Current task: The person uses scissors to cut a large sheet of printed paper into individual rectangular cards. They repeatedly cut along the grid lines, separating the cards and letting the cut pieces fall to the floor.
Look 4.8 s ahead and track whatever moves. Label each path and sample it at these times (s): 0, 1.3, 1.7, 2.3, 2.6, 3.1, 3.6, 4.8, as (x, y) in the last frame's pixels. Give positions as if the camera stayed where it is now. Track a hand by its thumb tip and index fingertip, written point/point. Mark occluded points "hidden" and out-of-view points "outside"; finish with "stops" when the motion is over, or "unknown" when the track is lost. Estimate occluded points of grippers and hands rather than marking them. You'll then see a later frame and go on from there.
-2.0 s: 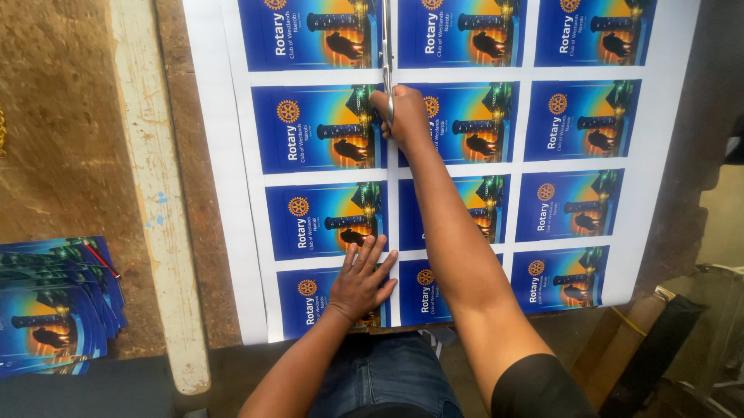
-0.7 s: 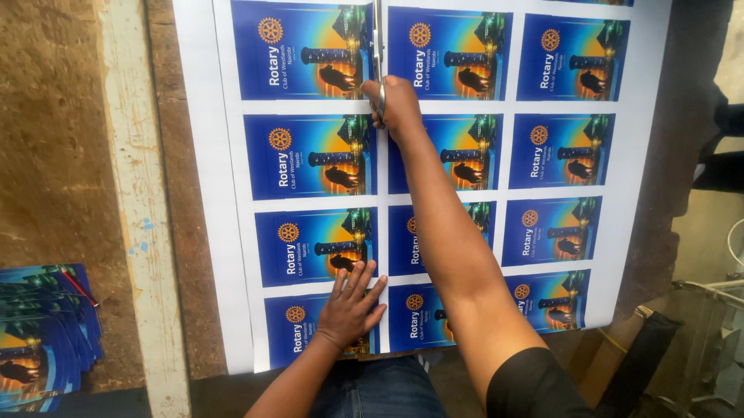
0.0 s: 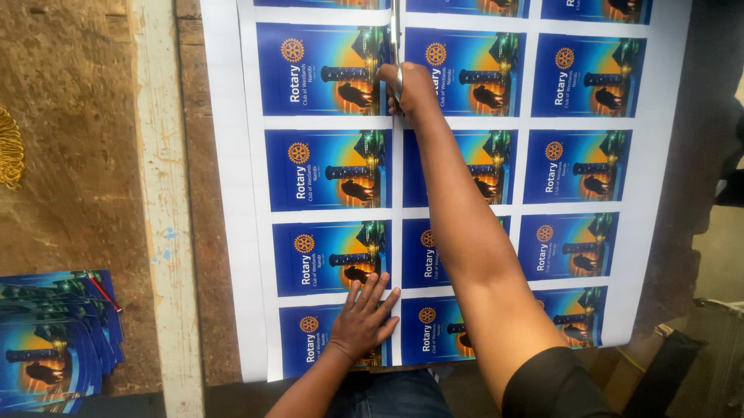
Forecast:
large metal scissors: (396, 46) (407, 265) (434, 379) outside outside outside outside (530, 401)
left hand: (398, 317)/(401, 288) (400, 317)/(402, 289) (385, 326)/(385, 298) (366, 388)/(361, 369) (388, 379)/(386, 367) (394, 305)/(390, 295) (400, 308)/(401, 307) (458, 331)/(445, 318)
right hand: (381, 75)/(390, 83) (393, 299)/(404, 308) (428, 415)/outside outside outside outside outside outside

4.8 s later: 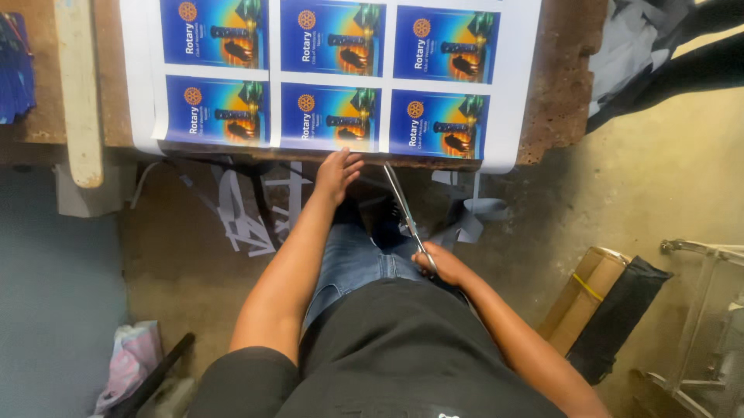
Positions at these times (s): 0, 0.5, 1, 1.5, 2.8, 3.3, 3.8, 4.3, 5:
large metal scissors: (409, 221) (382, 195) (379, 163) (380, 161) (380, 146) (381, 131) (382, 122) (382, 115) (383, 99)
large sheet of printed Rotary cards: (331, 52) (331, 86) (331, 67) (329, 72) (329, 74) (329, 68) (328, 65) (325, 57) (325, 48)
left hand: (347, 147)/(344, 148) (361, 145)/(358, 150) (361, 144)/(364, 150) (362, 148)/(364, 156) (361, 147)/(365, 154) (362, 143)/(366, 148) (359, 144)/(363, 149) (359, 140)/(363, 146) (357, 139)/(362, 144)
right hand: (413, 257)/(416, 260) (370, 227)/(373, 230) (365, 195)/(367, 201) (367, 190)/(370, 199) (366, 173)/(370, 185) (364, 160)/(371, 172) (369, 154)/(371, 161) (371, 152)/(371, 155) (377, 127)/(372, 135)

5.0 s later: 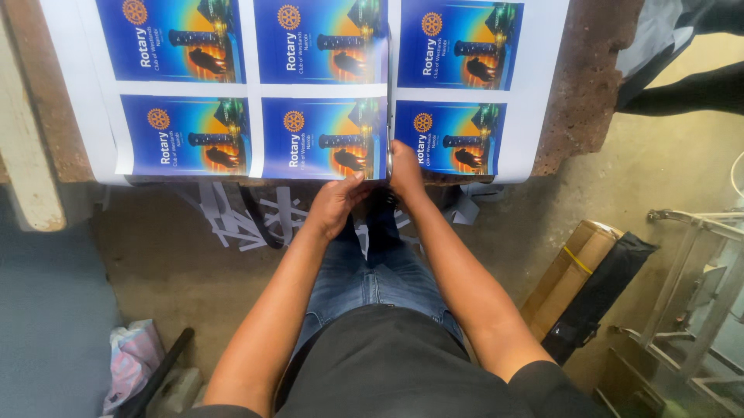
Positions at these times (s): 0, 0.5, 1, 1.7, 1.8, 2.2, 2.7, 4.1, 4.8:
large metal scissors: (389, 116) (392, 102) (391, 83) (389, 66) (389, 61) (391, 51) (384, 50) (391, 49) (393, 24)
large sheet of printed Rotary cards: (322, 67) (323, 58) (321, 50) (319, 39) (319, 38) (322, 31) (311, 19) outside outside
left hand: (364, 170)/(368, 171) (364, 171)/(368, 172) (362, 174)/(366, 174) (360, 174)/(365, 176) (359, 175)/(365, 176) (360, 174)/(365, 176) (347, 153)/(351, 155) (336, 60)/(305, 16) (337, 63)/(304, 18)
right hand: (384, 149)/(379, 159) (388, 137)/(383, 149) (379, 122)/(378, 132) (380, 104)/(378, 114) (376, 97)/(374, 107) (385, 86)/(380, 101) (371, 89)/(375, 99) (379, 83)/(382, 96) (376, 56)/(383, 73)

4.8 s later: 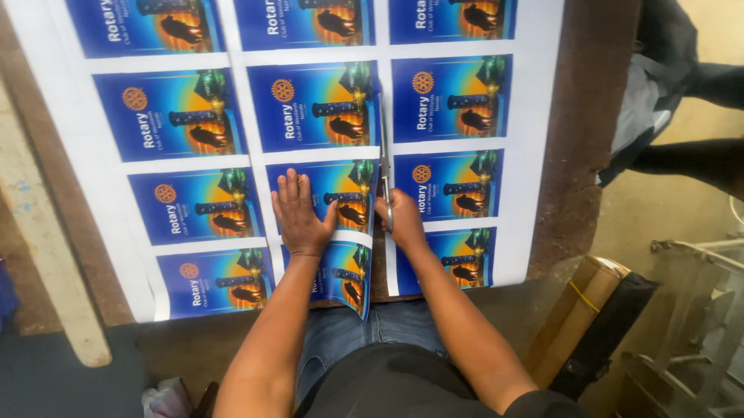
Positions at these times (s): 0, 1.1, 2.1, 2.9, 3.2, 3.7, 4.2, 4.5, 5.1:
large metal scissors: (385, 168) (382, 140) (381, 107) (380, 84) (381, 85) (380, 66) (379, 41) (378, 39) (377, 10)
right hand: (372, 199)/(379, 209) (373, 174)/(376, 185) (370, 141)/(374, 154) (363, 108)/(374, 129) (364, 110)/(378, 131) (361, 90)/(375, 114) (358, 64)/(373, 90) (358, 66)/(375, 91) (359, 42)/(373, 66)

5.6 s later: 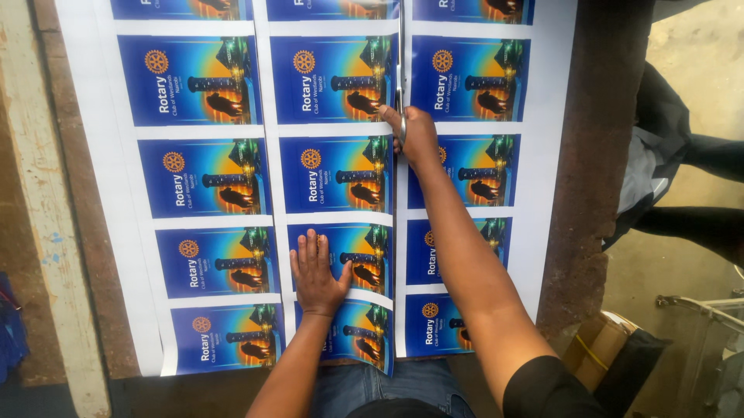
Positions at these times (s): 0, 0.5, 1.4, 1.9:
large metal scissors: (400, 81) (400, 59) (406, 90) (439, 346)
right hand: (382, 107)/(393, 127) (381, 88)/(394, 110) (388, 123)/(401, 142) (426, 377)/(439, 385)

